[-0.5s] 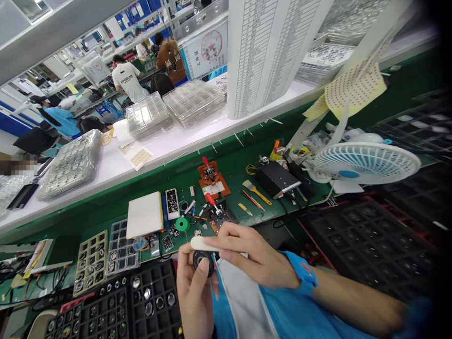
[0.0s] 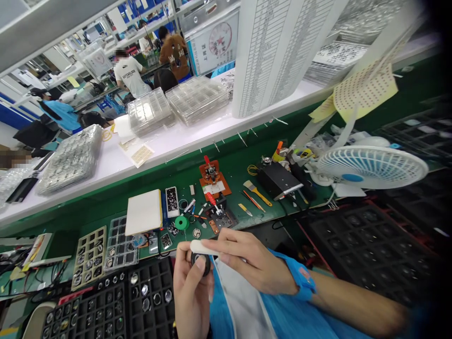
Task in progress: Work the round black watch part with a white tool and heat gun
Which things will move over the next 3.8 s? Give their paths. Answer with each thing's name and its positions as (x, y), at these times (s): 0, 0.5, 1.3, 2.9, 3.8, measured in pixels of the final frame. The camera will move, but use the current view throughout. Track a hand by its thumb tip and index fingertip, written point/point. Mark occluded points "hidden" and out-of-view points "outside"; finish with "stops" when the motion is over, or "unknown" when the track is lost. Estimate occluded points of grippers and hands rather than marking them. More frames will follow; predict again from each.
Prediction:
round black watch part: (201, 263) (202, 262) (180, 246) (200, 258) (195, 276)
flat white stick tool: (208, 248) (207, 246) (223, 221) (203, 227) (205, 260)
left hand: (199, 255)/(199, 248) (200, 254)/(197, 250) (179, 245)/(172, 236) (201, 258)/(194, 258) (194, 264)/(198, 261)
right hand: (221, 255)/(201, 241) (225, 255)/(202, 242) (234, 227)/(222, 210) (211, 240)/(206, 252) (216, 265)/(198, 252)

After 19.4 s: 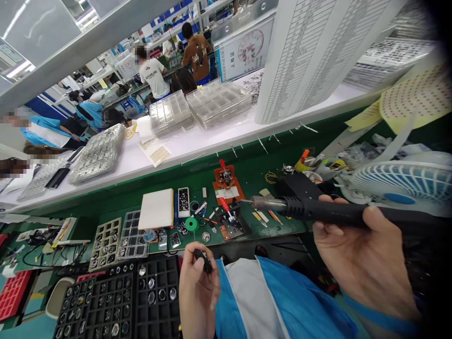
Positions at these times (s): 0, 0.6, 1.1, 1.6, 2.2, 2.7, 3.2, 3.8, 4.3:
round black watch part: (203, 261) (202, 264) (204, 272) (202, 275) (198, 275) (197, 275) (199, 272) (200, 278) (198, 276)
left hand: (202, 255)/(203, 251) (204, 255)/(204, 252) (209, 264)/(209, 267) (213, 267)/(207, 267) (206, 265)/(204, 266) (206, 264)/(204, 269) (213, 265)/(201, 261) (213, 267)/(201, 267) (207, 267)/(202, 267)
right hand: (363, 206)/(341, 203) (357, 206)/(337, 203) (361, 208)/(338, 206) (359, 210)/(337, 207) (358, 212)/(337, 208) (357, 212)/(337, 208) (358, 213)/(336, 210) (352, 211)/(333, 209) (352, 210)/(331, 208)

